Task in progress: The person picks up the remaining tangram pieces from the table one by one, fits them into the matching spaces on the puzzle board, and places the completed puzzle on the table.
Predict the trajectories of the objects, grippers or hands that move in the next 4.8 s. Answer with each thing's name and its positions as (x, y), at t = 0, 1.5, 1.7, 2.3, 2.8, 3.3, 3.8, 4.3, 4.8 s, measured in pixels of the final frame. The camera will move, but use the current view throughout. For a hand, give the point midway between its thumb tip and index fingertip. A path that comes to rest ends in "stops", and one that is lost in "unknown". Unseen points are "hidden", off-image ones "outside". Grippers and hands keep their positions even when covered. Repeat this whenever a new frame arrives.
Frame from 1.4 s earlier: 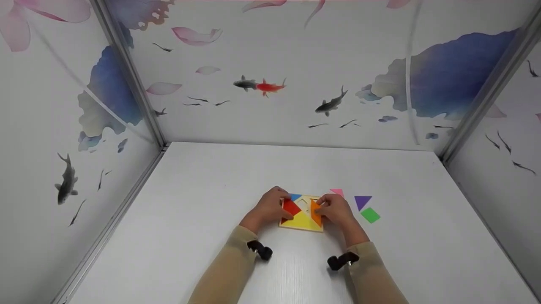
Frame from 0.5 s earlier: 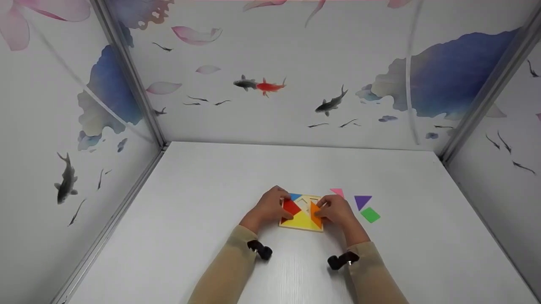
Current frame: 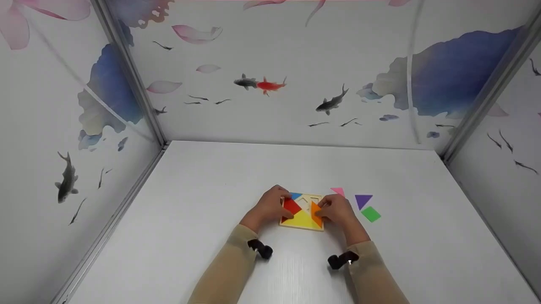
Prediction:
right hand: (320, 212) (322, 212) (322, 212) (321, 212) (322, 211) (327, 207) (339, 201) (352, 198) (359, 197)

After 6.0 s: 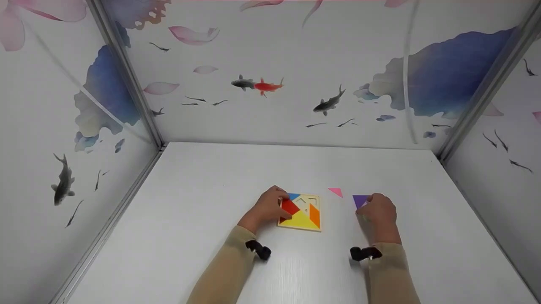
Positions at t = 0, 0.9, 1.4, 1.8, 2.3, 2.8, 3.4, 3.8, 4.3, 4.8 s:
green square tangram piece: hidden (364, 212) (364, 212) (365, 211) (366, 210) (366, 209) (360, 196) (350, 194) (340, 189) (324, 187)

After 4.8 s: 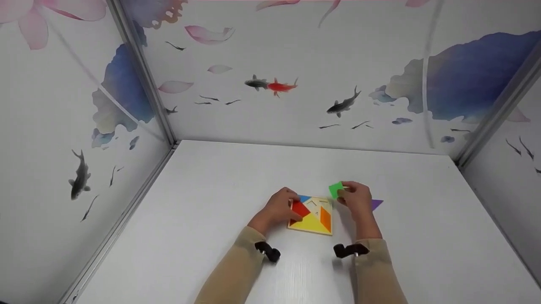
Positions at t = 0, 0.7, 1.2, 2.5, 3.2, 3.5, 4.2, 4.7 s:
green square tangram piece: (336, 190) (327, 193) (321, 196) (317, 199) (317, 200) stops
right hand: (342, 187) (333, 190) (328, 193) (326, 196) stops

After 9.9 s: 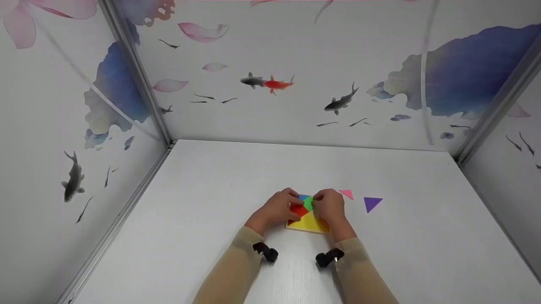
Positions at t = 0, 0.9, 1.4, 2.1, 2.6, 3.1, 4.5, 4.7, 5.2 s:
right hand: (317, 201) (320, 197) (329, 194) (339, 188) (347, 188) (350, 188) (350, 192) stops

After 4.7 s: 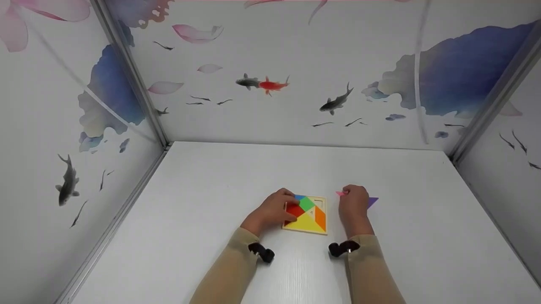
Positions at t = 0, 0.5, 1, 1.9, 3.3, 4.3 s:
pink triangle tangram piece: (341, 193) (340, 196) (338, 197) (341, 191) (322, 203) (320, 204)
right hand: (347, 192) (347, 195) (345, 197) (343, 191) (327, 196) (324, 200)

